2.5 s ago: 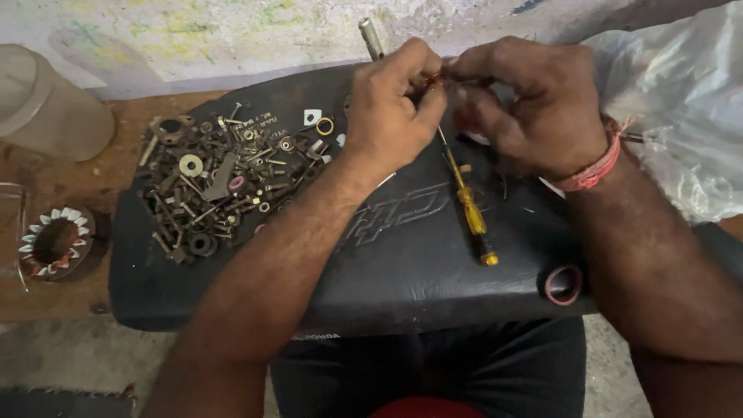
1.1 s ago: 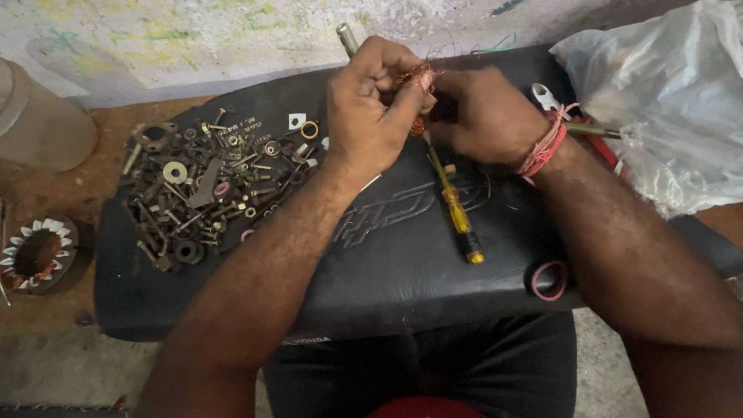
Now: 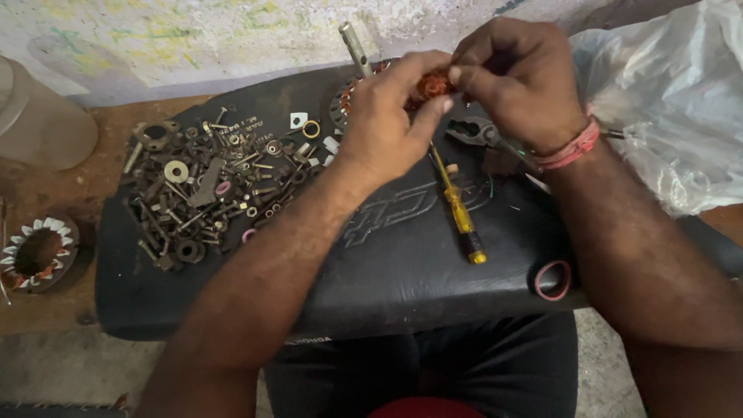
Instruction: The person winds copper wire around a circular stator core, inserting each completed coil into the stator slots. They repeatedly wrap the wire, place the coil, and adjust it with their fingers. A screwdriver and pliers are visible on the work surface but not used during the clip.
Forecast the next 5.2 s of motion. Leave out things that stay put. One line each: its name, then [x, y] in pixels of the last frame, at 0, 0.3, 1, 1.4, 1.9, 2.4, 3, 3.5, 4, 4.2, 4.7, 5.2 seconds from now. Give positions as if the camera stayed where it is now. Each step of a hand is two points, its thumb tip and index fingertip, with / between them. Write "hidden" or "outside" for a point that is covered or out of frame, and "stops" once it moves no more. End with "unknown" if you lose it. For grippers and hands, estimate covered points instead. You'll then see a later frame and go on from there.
small bundle of copper wire: [432, 86] [424, 81] [441, 86] [446, 82] [452, 77] [458, 72] [450, 74] [444, 75] [444, 77] [444, 78] [442, 76] [450, 75]
left hand: [450, 102]/[446, 60] [435, 90]/[429, 65] [427, 97]/[449, 32] [459, 112]/[451, 41] [450, 104]/[444, 39] [444, 99]/[439, 81] [467, 125]/[454, 42] [425, 95]/[433, 54] [445, 111]/[441, 44] [461, 108]/[445, 48] [438, 92]/[435, 59] [428, 101]/[434, 67]
right hand: [454, 72]/[464, 76] [440, 109]/[435, 42] [427, 107]/[429, 61] [455, 58]/[450, 43] [456, 65]/[437, 70] [441, 86]/[421, 73] [452, 57]/[442, 63] [460, 61]/[433, 35] [446, 80]/[443, 59] [452, 60]/[452, 68] [458, 72]/[452, 32] [430, 93]/[431, 50]

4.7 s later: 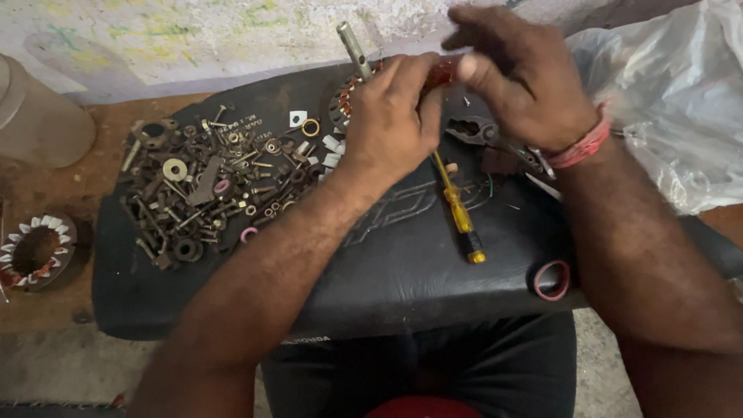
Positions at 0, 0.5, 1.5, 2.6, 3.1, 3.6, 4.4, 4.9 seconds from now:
small bundle of copper wire: [442, 73] [450, 73] [437, 71] [439, 78] [461, 75] hidden hidden hidden
left hand: [437, 90]/[435, 56] [427, 98]/[434, 64] [435, 80]/[438, 56] [442, 84]/[435, 72] [444, 81]/[448, 88] [376, 50]/[359, 1] [374, 54]/[374, 14] [373, 55]/[373, 17]
right hand: [458, 69]/[453, 29] [430, 91]/[431, 47] [461, 78]/[452, 37] [445, 67]/[428, 81] [441, 95]/[450, 85] [448, 92]/[448, 83] [465, 52]/[468, 71] [472, 52]/[451, 78]

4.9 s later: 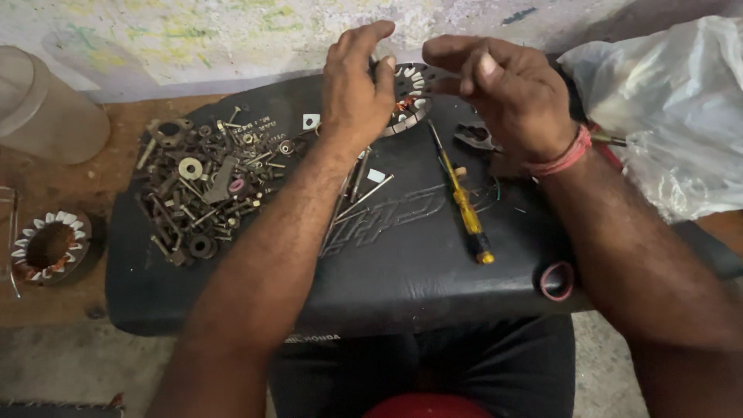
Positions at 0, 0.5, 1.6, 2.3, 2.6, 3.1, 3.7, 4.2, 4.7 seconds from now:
small bundle of copper wire: hidden hidden hidden [427, 152] [431, 148] [440, 143] [451, 134] [452, 155] [441, 182]
right hand: [488, 60]/[465, 85] [474, 51]/[463, 63] [450, 114]/[452, 96] [444, 108]/[454, 115] [448, 127]/[446, 84] [445, 156]/[457, 140] [451, 88]/[449, 112] [446, 109]/[454, 101] [444, 123]/[457, 131]

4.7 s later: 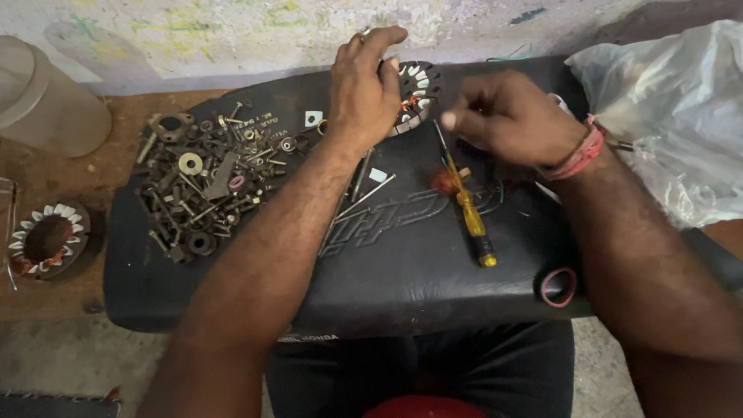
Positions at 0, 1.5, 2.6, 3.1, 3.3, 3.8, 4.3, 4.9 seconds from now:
small bundle of copper wire: [446, 182] [442, 113] [426, 133] [428, 139] [433, 145] [424, 139] [434, 153] [424, 154]
right hand: [451, 123]/[463, 132] [449, 91]/[464, 83] [452, 119]/[455, 111] [450, 108]/[441, 127] [453, 119]/[462, 100] [466, 86]/[456, 96] [439, 137]/[443, 104] [434, 161]/[436, 157]

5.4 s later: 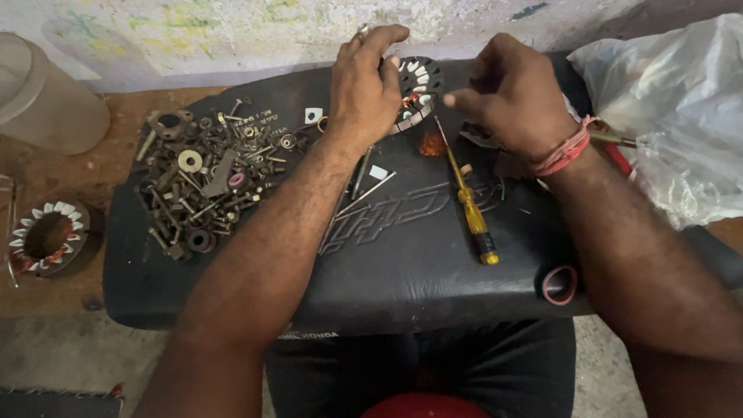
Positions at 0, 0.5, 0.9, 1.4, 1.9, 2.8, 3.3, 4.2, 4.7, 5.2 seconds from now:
small bundle of copper wire: [432, 145] [432, 144] [436, 148] [442, 160] [448, 153] [483, 168] stops
right hand: [449, 100]/[481, 77] [467, 119]/[475, 120] [490, 47]/[478, 67] [441, 142]/[447, 117] [477, 125]/[466, 116] [452, 107]/[456, 106] [463, 84]/[465, 92] [459, 123]/[464, 91] [443, 116]/[440, 123] [452, 106]/[466, 88]

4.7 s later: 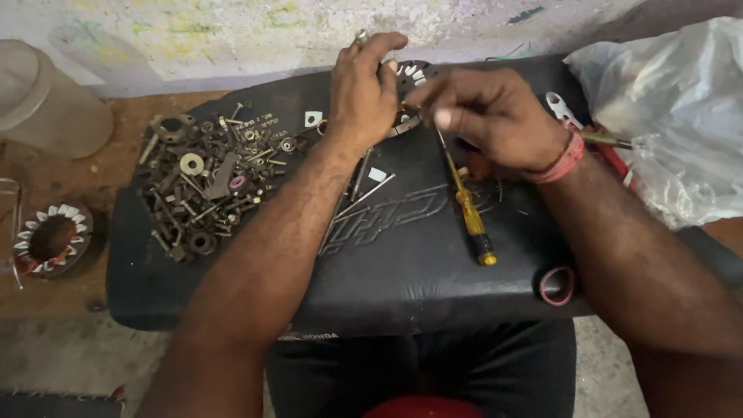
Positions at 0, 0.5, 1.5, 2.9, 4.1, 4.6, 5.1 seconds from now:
small bundle of copper wire: [478, 166] [478, 166] [478, 166] [478, 166] [478, 166] [470, 159] [446, 170]
left hand: [390, 63]/[402, 38] [389, 64]/[402, 38] [388, 64]/[402, 39] [389, 64]/[401, 28] [493, 135]/[466, 29] [470, 114]/[475, 69] [455, 97]/[445, 69]
right hand: [439, 117]/[437, 124] [449, 108]/[463, 89] [484, 113]/[499, 103] [466, 62]/[461, 80] [521, 74]/[476, 72] [516, 145]/[450, 110] [533, 132]/[456, 81]

